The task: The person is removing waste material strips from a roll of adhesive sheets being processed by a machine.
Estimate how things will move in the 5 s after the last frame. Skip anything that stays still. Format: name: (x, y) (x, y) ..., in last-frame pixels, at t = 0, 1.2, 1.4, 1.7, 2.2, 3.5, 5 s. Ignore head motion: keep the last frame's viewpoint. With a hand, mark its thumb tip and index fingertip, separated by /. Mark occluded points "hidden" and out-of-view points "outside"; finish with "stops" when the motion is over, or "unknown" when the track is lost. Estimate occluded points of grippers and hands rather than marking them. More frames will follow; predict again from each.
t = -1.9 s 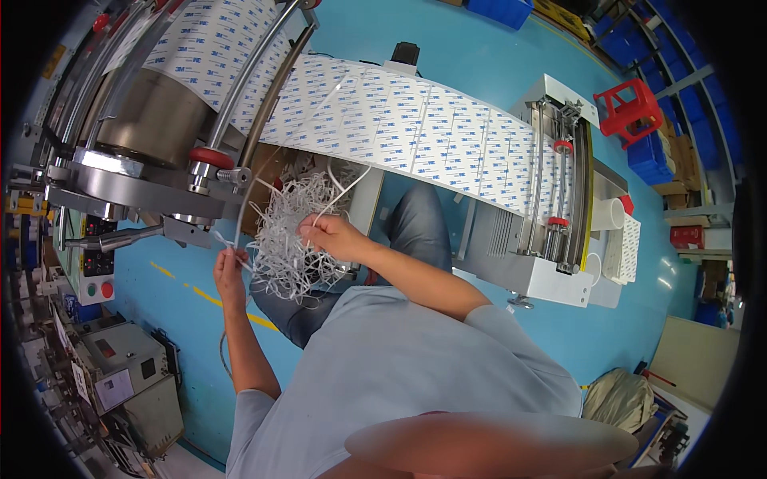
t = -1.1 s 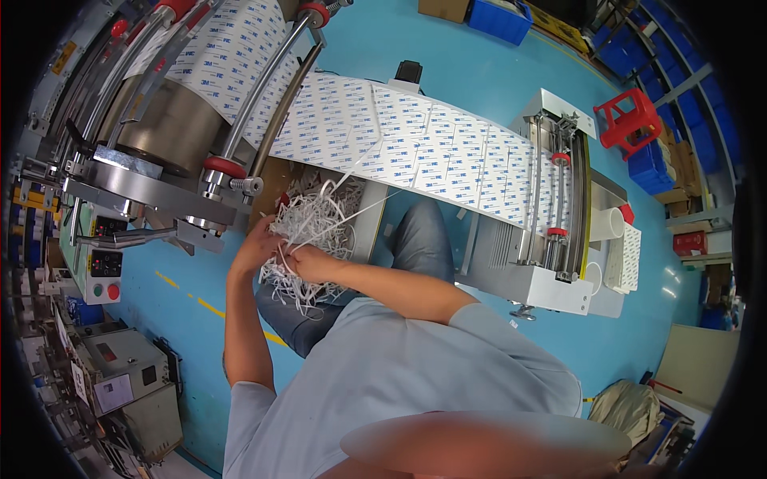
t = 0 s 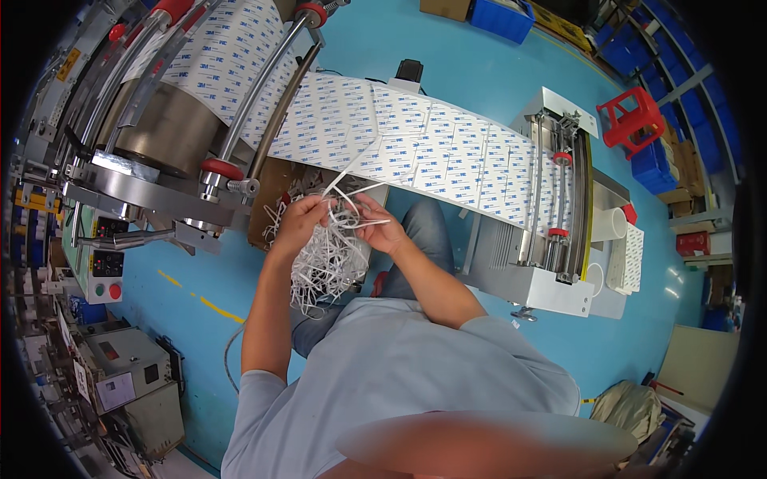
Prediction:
white waste strips: (333, 216) (289, 206) (290, 222) (291, 221) (300, 206) (355, 169) (367, 168)
left hand: (326, 207)/(334, 206) (230, 248)/(236, 247) (222, 261)/(227, 261) (226, 271)/(230, 264) (232, 260)/(235, 249) (248, 223)/(249, 220) (361, 175)/(353, 166)
right hand: (363, 211)/(356, 196) (388, 208)/(390, 198) (372, 213)/(370, 202) (339, 221)/(334, 202) (337, 207)/(332, 186) (344, 163)/(344, 181) (361, 182)/(351, 168)

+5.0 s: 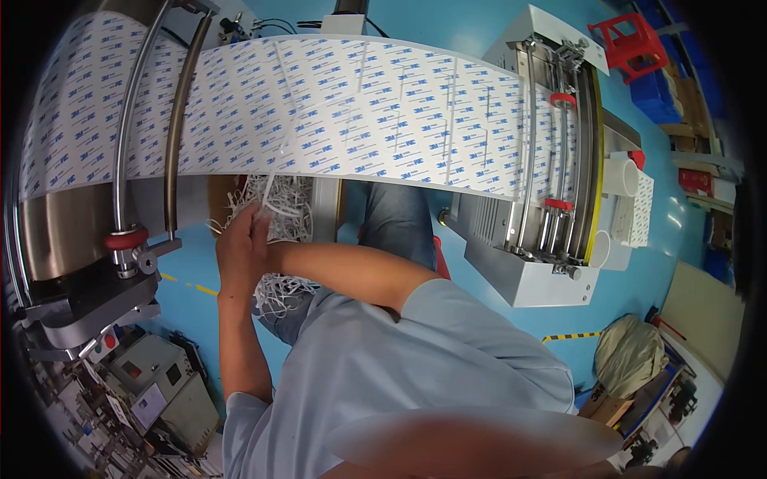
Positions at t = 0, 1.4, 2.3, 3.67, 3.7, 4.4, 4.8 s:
white waste strips: (273, 204) (210, 254) (207, 259) (216, 254) (211, 261) (206, 281) (212, 282)
left hand: (265, 222)/(253, 206) (167, 292)/(173, 294) (164, 306)/(171, 307) (209, 310)/(171, 289) (209, 303)/(176, 282) (166, 288)/(176, 292) (152, 299)/(162, 296)
right hand: (269, 230)/(250, 213) (280, 256)/(263, 231) (266, 249)/(249, 247) (201, 334)/(203, 329) (201, 337)/(202, 331) (269, 252)/(259, 224) (289, 225)/(291, 215)

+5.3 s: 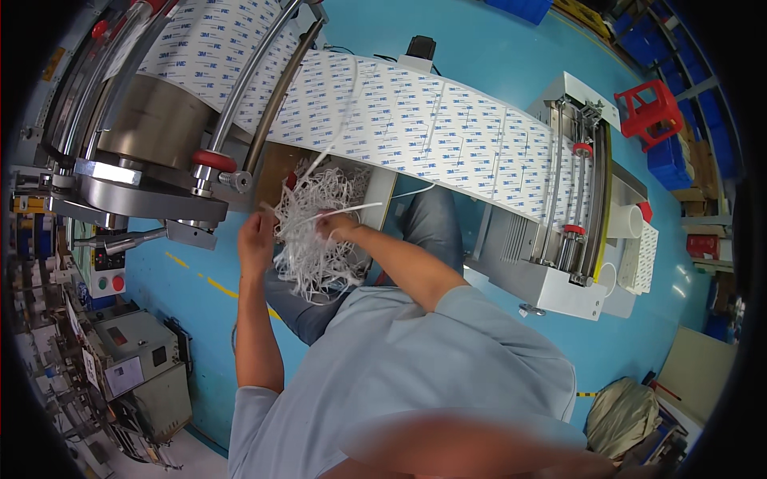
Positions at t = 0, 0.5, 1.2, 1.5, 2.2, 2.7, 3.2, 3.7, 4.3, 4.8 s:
white waste strips: (309, 216) (303, 200) (280, 207) (275, 230) (297, 224) (305, 223) (329, 215) (331, 203) (334, 207) (317, 195)
left hand: (273, 207)/(279, 219) (258, 226)/(263, 245) (231, 251)/(240, 267) (241, 267)/(245, 285) (250, 282)/(252, 297) (246, 261)/(233, 260) (241, 275)/(228, 273) (390, 233)/(379, 208) (314, 207)/(310, 210) (284, 188)/(293, 197)
right hand: (323, 227)/(322, 228) (396, 159)/(396, 149) (397, 260)/(392, 248) (364, 214)/(354, 199) (275, 231)/(269, 229) (287, 244)/(291, 254) (323, 229)/(326, 238) (305, 263)/(304, 258) (303, 268)/(305, 268) (379, 229)/(375, 216)

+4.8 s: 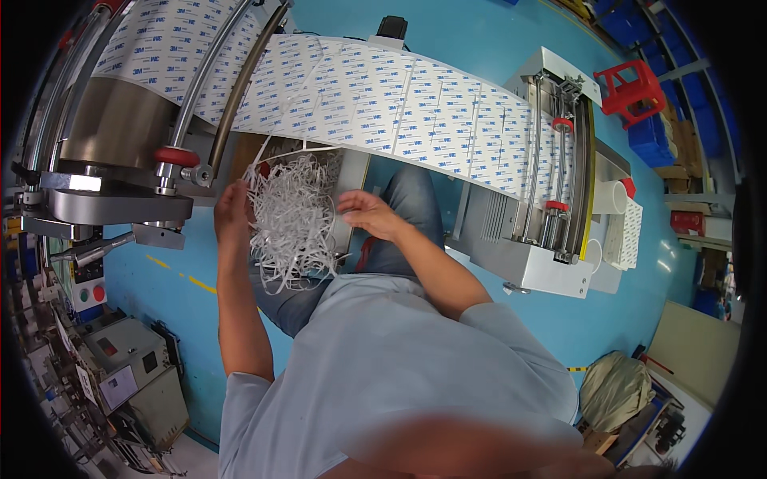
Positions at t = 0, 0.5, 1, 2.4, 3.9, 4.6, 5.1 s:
white waste strips: (276, 186) (308, 182) (301, 199) (287, 200) (346, 181) (245, 219) (278, 201)
cut 3M adhesive sheet: hidden hidden (605, 191) (663, 206) (656, 305) (637, 258) (637, 258)
left hand: (241, 182)/(251, 191) (262, 189)/(271, 189) (245, 236)/(253, 241) (238, 265)/(248, 262) (262, 230)/(271, 230) (177, 303)/(186, 300) (177, 282)/(184, 273)
right hand: (347, 215)/(341, 201) (619, 230)/(615, 217) (613, 204)/(613, 212) (670, 247)/(674, 238) (649, 278)/(653, 273) (308, 228)/(302, 198) (272, 193)/(261, 204)

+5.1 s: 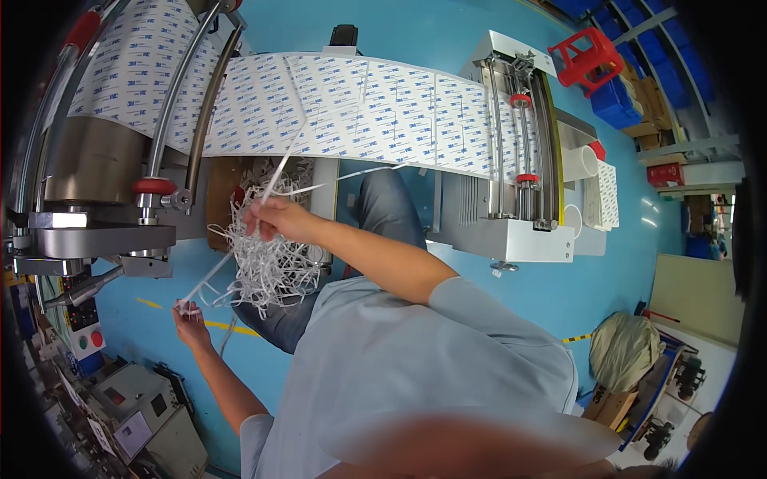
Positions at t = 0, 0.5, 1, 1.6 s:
white waste strips: (264, 216) (278, 210) (282, 215) (287, 220)
left hand: (172, 310)/(177, 301) (267, 248)/(259, 232) (273, 186)/(279, 186) (257, 226)/(265, 232)
right hand: (258, 205)/(249, 218) (270, 210)/(266, 217) (279, 226)/(276, 228) (271, 247)/(270, 254)

